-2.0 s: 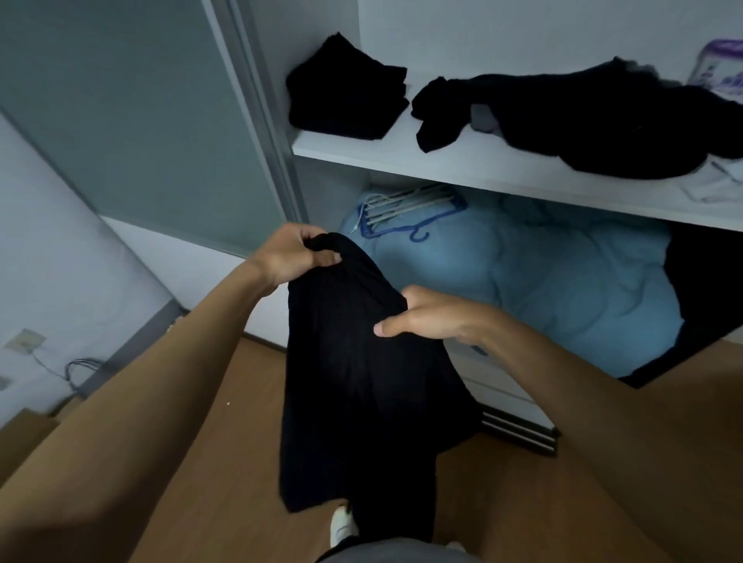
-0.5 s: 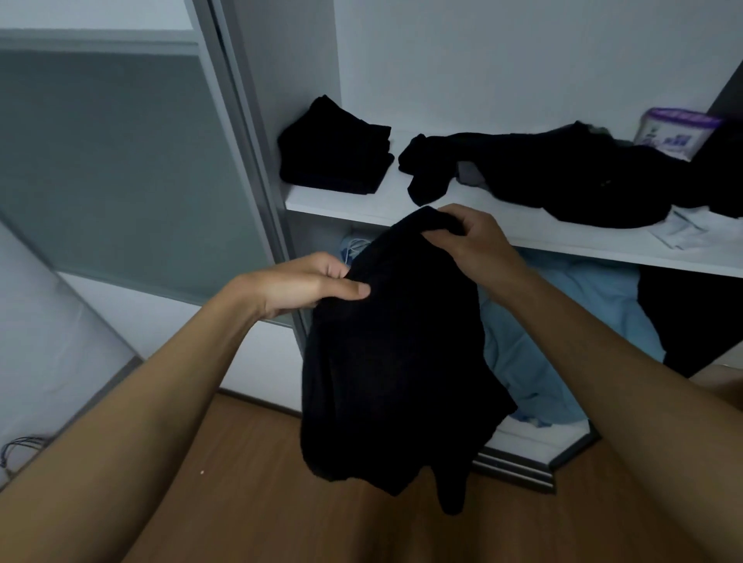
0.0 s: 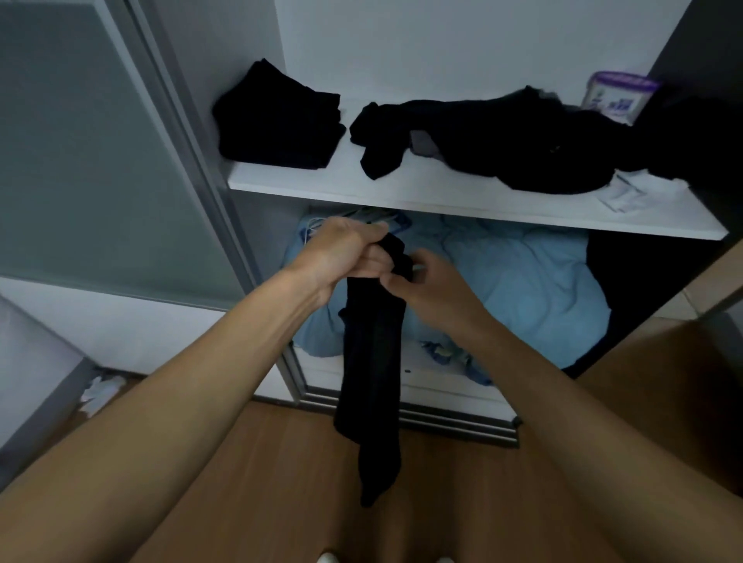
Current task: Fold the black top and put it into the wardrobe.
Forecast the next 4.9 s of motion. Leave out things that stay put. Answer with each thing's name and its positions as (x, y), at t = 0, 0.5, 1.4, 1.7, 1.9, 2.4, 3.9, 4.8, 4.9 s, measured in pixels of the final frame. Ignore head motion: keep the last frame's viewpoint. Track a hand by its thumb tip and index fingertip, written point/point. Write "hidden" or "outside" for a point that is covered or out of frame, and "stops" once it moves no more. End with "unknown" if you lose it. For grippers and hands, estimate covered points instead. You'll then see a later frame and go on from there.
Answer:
black top: (371, 354) (388, 344) (390, 376) (395, 366) (397, 359) (403, 356) (423, 425) (424, 413) (424, 415)
left hand: (385, 224)/(391, 248) (366, 300)/(374, 296) (314, 307)/(303, 319) (330, 308)/(300, 325) (331, 313)/(304, 313) (327, 269)/(329, 276) (422, 348)/(421, 369) (425, 347)/(439, 347) (426, 341)/(436, 335)
right hand: (381, 277)/(391, 274) (377, 261)/(400, 282) (453, 329)/(453, 338) (484, 311)/(472, 314) (502, 304)/(485, 303) (501, 312)/(500, 325) (440, 364)/(450, 377) (430, 357)/(443, 358) (433, 349)/(445, 358)

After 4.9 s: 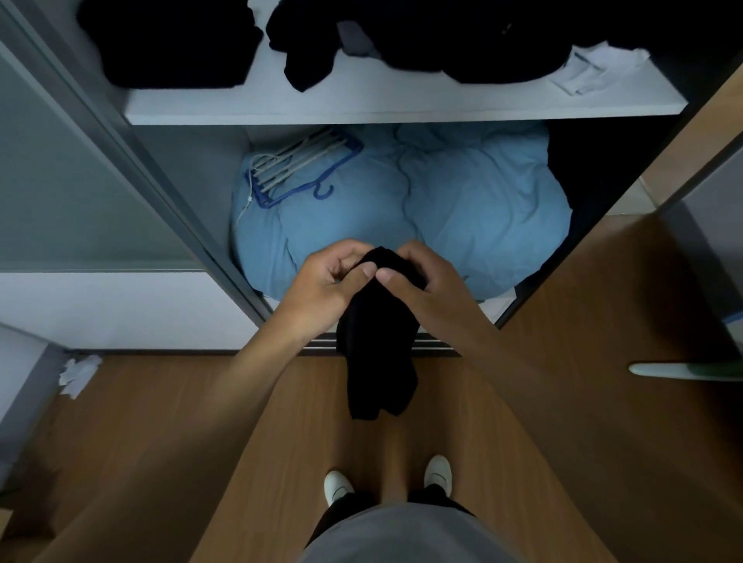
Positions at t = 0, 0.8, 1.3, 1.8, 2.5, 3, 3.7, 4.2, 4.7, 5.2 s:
black top: (378, 339) (387, 339) (380, 330) (367, 334) (355, 317) (367, 334) (380, 351) (376, 354) (359, 342) (352, 351)
left hand: (372, 264)/(382, 256) (346, 291)/(357, 272) (349, 288)/(354, 293) (302, 297)/(310, 305) (313, 285)/(303, 299) (333, 285)/(318, 302) (345, 351)/(340, 359) (350, 327)/(348, 334) (326, 371)/(323, 373) (257, 347)/(269, 350)
right hand: (379, 271)/(393, 278) (361, 238)/(374, 247) (347, 250)/(369, 256) (377, 276)/(365, 257) (388, 273)/(412, 267) (393, 293)/(386, 295) (351, 287)/(353, 282) (346, 288)/(337, 287) (332, 269)/(326, 273) (393, 296)/(379, 297)

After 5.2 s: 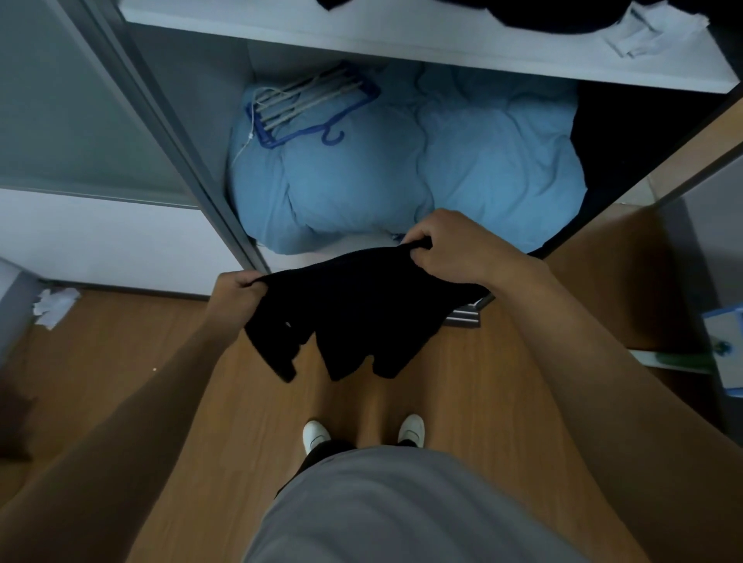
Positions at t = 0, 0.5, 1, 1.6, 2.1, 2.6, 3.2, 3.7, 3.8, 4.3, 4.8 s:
black top: (360, 304) (343, 302) (360, 309) (367, 308) (349, 308) (363, 315) (375, 307) (377, 280) (384, 268) (357, 299) (349, 290)
left hand: (258, 291)/(271, 295) (240, 273)/(257, 274) (268, 254)/(294, 247) (271, 262)/(286, 253) (286, 251)/(297, 248) (336, 282)/(351, 270) (343, 263)/(354, 279) (334, 253)/(344, 266) (336, 248)/(349, 259) (337, 220)/(357, 237) (340, 225)/(363, 246)
right hand: (412, 250)/(396, 251) (428, 258)/(412, 268) (374, 295)/(379, 279) (382, 294)/(398, 263) (371, 287)/(367, 287) (351, 260)/(355, 267) (386, 293)/(396, 282) (416, 232)/(411, 235) (448, 174)/(429, 189) (401, 264)/(399, 245) (367, 284)/(368, 251)

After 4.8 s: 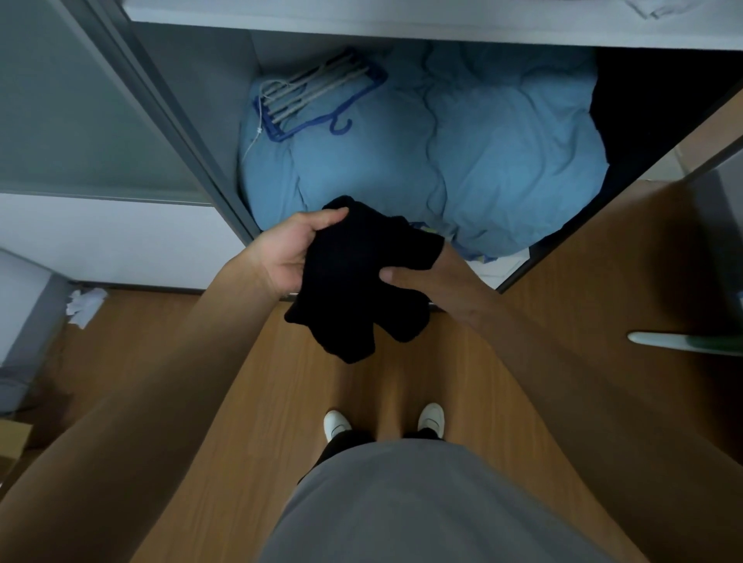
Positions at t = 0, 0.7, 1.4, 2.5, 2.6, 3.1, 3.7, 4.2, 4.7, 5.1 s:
black top: (360, 279) (389, 291) (389, 291) (373, 279) (380, 270) (373, 260) (357, 256) (344, 245) (323, 249) (346, 261)
left hand: (349, 213)/(373, 234) (349, 241)/(361, 238) (329, 233)/(362, 238) (316, 207)/(322, 210) (319, 206)/(319, 207) (305, 195)/(276, 153) (291, 213)/(300, 213) (259, 189)/(268, 195) (245, 156)/(272, 162) (253, 215)/(285, 221)
right hand: (378, 272)/(378, 239) (447, 207)/(423, 216) (419, 220)/(406, 233) (435, 232)/(430, 221) (437, 226)/(432, 218) (437, 213)/(469, 178) (412, 220)/(429, 227) (419, 188)/(418, 195) (376, 218)/(369, 208) (400, 158)/(372, 180)

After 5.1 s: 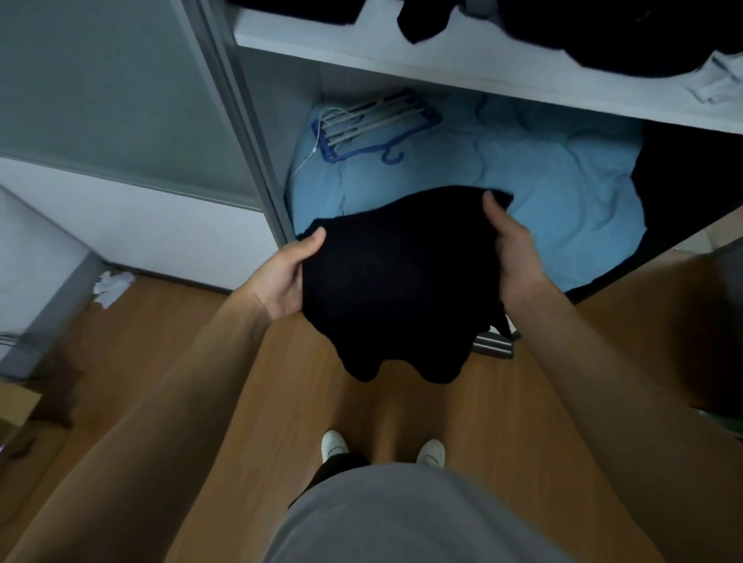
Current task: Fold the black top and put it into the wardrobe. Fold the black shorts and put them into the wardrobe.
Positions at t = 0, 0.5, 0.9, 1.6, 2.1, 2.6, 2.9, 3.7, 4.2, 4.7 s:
black top: (403, 281) (353, 275) (337, 259) outside outside outside outside stops
black shorts with white logo: (528, 17) (528, 17) (528, 17) (528, 17) (528, 17) (528, 17) (528, 17) outside outside outside
left hand: (327, 226)/(351, 235) (298, 216)/(282, 223) (272, 252)/(288, 199) outside outside outside outside outside outside outside
right hand: (473, 195)/(441, 211) (412, 245)/(426, 223) (411, 224)/(398, 190) outside outside outside outside (536, 2)/outside outside (578, 6)/(570, 6)

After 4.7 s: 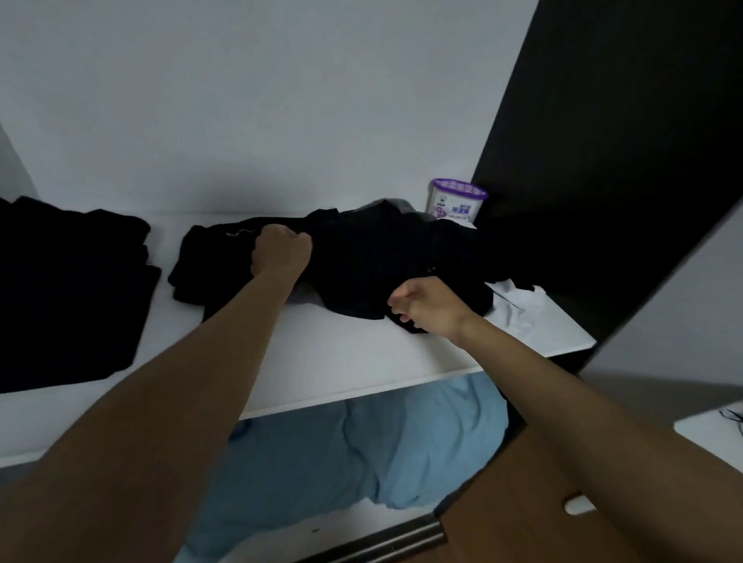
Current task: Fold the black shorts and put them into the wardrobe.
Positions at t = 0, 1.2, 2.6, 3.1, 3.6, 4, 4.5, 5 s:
black shorts with white logo: (346, 261) (312, 453) outside outside outside outside outside outside
left hand: (303, 236)/(303, 248) outside/(306, 551) outside outside outside outside outside outside
right hand: (392, 303)/(386, 306) outside outside outside outside outside outside outside

